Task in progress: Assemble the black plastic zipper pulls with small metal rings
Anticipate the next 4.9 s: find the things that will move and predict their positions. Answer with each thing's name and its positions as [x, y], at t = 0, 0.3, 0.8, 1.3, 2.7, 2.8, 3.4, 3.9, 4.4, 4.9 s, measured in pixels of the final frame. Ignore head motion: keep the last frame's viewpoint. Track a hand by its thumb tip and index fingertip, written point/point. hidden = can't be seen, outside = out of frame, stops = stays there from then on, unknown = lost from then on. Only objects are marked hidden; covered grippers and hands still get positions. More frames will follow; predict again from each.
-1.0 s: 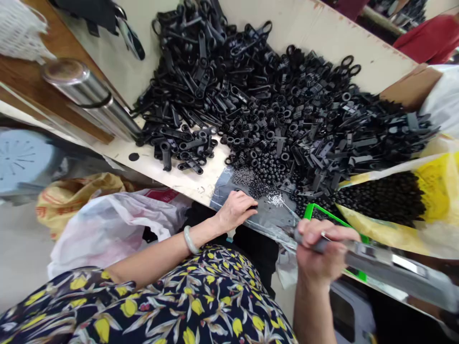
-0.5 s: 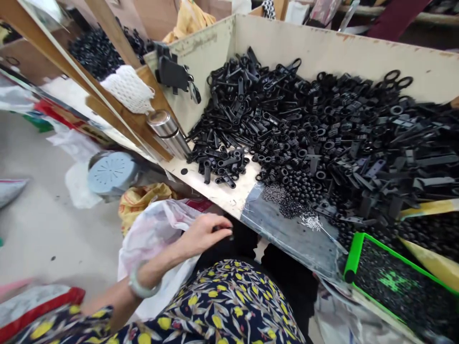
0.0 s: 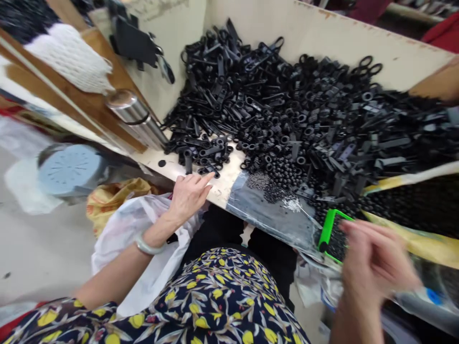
gray electric screwdriver: [425, 308] [370, 243] stops
left hand: [211, 187]/[213, 175] [219, 182]/[220, 180] [243, 215]/[249, 212] [246, 217]/[251, 207] [247, 204]/[252, 208] [249, 204]/[254, 209] [252, 209]/[253, 218] [253, 208]/[252, 219] [254, 209]/[251, 220] [256, 205]/[254, 215]
right hand: [333, 223]/[336, 216] [285, 213]/[283, 214] [273, 202]/[271, 202] [265, 192]/[265, 193] [264, 202]/[261, 201] [262, 204]/[259, 203] [260, 213]/[254, 208] [261, 214]/[255, 210] [262, 216]/[254, 211] [259, 211]/[257, 205]

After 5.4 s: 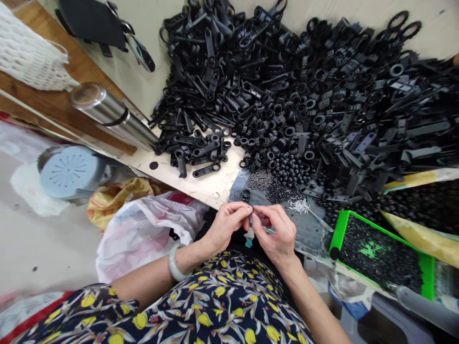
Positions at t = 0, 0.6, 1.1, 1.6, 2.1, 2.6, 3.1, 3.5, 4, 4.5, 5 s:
black plastic zipper pull: [246, 199] [246, 199] [244, 201] [248, 205] [252, 213] [251, 216] [250, 215] [250, 214] [251, 214] [249, 215] [247, 215]
left hand: [253, 208]/[252, 221] [253, 209]/[252, 222] [245, 204]/[239, 203] [252, 207]/[248, 206] [260, 224]/[256, 213] [256, 227]/[254, 217] [254, 227]/[253, 216] [254, 227]/[252, 215] [251, 229]/[253, 215] [253, 234]/[252, 215] [255, 230]/[251, 215]
right hand: [256, 215]/[253, 209] [254, 215]/[252, 210] [259, 213]/[257, 208] [261, 220]/[259, 216] [258, 219]/[256, 216] [257, 223]/[254, 221] [257, 219]/[254, 221] [256, 219]/[254, 221] [256, 219]/[258, 227] [259, 225]/[253, 226] [260, 233]/[248, 217]

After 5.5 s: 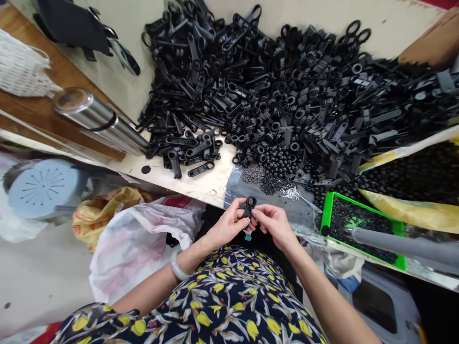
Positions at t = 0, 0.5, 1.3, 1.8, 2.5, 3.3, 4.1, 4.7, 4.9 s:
black plastic zipper pull: [248, 207] [248, 206] [247, 207] [246, 207] [250, 207] [250, 195] [251, 187] [258, 193] [258, 194]
flat black plastic cover piece: hidden hidden hidden hidden hidden [306, 180] [260, 195] [260, 198] [259, 199]
left hand: [256, 220]/[252, 205] [251, 218]/[251, 203] [249, 217]/[250, 202] [249, 218]/[250, 203] [257, 218]/[251, 204] [256, 194]/[255, 187] [261, 185]/[255, 179] [263, 191]/[265, 185] [265, 193]/[266, 186]
right hand: [251, 209]/[251, 215] [250, 208]/[251, 213] [249, 208]/[250, 214] [248, 208]/[250, 213] [255, 208]/[253, 213] [303, 179]/[303, 179] [264, 210]/[261, 196] [264, 212]/[262, 201] [263, 213]/[261, 202]

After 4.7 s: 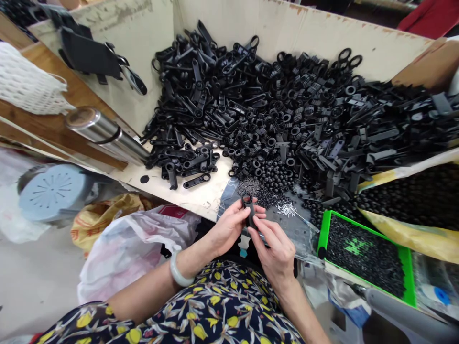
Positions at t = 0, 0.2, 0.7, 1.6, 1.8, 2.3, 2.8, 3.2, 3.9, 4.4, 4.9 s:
black plastic zipper pull: [249, 209] [249, 210] [246, 210] [230, 212] [236, 214] [248, 214] [254, 215] [249, 223] stops
left hand: [253, 207]/[257, 200] [255, 209]/[257, 202] [254, 206]/[255, 206] [235, 212]/[236, 209] [234, 220]/[237, 203] [247, 210]/[256, 208] [264, 191]/[265, 189] [258, 224]/[260, 220] stops
right hand: [254, 229]/[252, 218] [253, 231]/[251, 219] [252, 231]/[250, 220] [235, 224]/[229, 216] [248, 221]/[242, 211] [253, 222]/[253, 215] [254, 221]/[254, 216] [283, 217]/[279, 212] [276, 214]/[273, 213] [261, 221]/[258, 219] [267, 220]/[264, 219]

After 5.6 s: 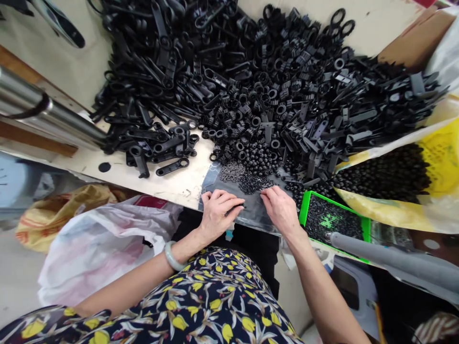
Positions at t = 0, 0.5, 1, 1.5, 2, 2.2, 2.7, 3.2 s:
gray electric screwdriver: [387, 258] [387, 258] [387, 258] [392, 262] [328, 236] [317, 230] [291, 211] [287, 207]
right hand: [262, 195]/[260, 195] [250, 206]/[248, 206] [248, 219]/[238, 212] [351, 260]/[388, 244] [286, 226]/[296, 196] [272, 214]/[284, 205] [262, 196]/[268, 194] [256, 195]/[263, 196]

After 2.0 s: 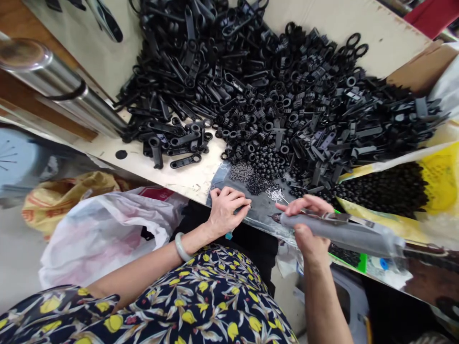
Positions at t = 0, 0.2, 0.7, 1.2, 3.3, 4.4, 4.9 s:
gray electric screwdriver: [341, 232] [326, 224] [298, 206] [296, 203] [383, 273] stops
black plastic zipper pull: [186, 161] [186, 161] [186, 161] [186, 161] [197, 173] [229, 192] [229, 197]
left hand: [249, 204]/[250, 204] [249, 205]/[250, 205] [249, 205]/[249, 205] [249, 205]/[249, 205] [197, 182]/[200, 172] [242, 194]/[233, 202] [238, 205]/[235, 205]
right hand: [297, 224]/[307, 198] [285, 211]/[296, 204] [275, 194]/[280, 193] [269, 193]/[275, 195] [281, 212]/[280, 206] [241, 200]/[238, 200] [240, 197]/[231, 191]

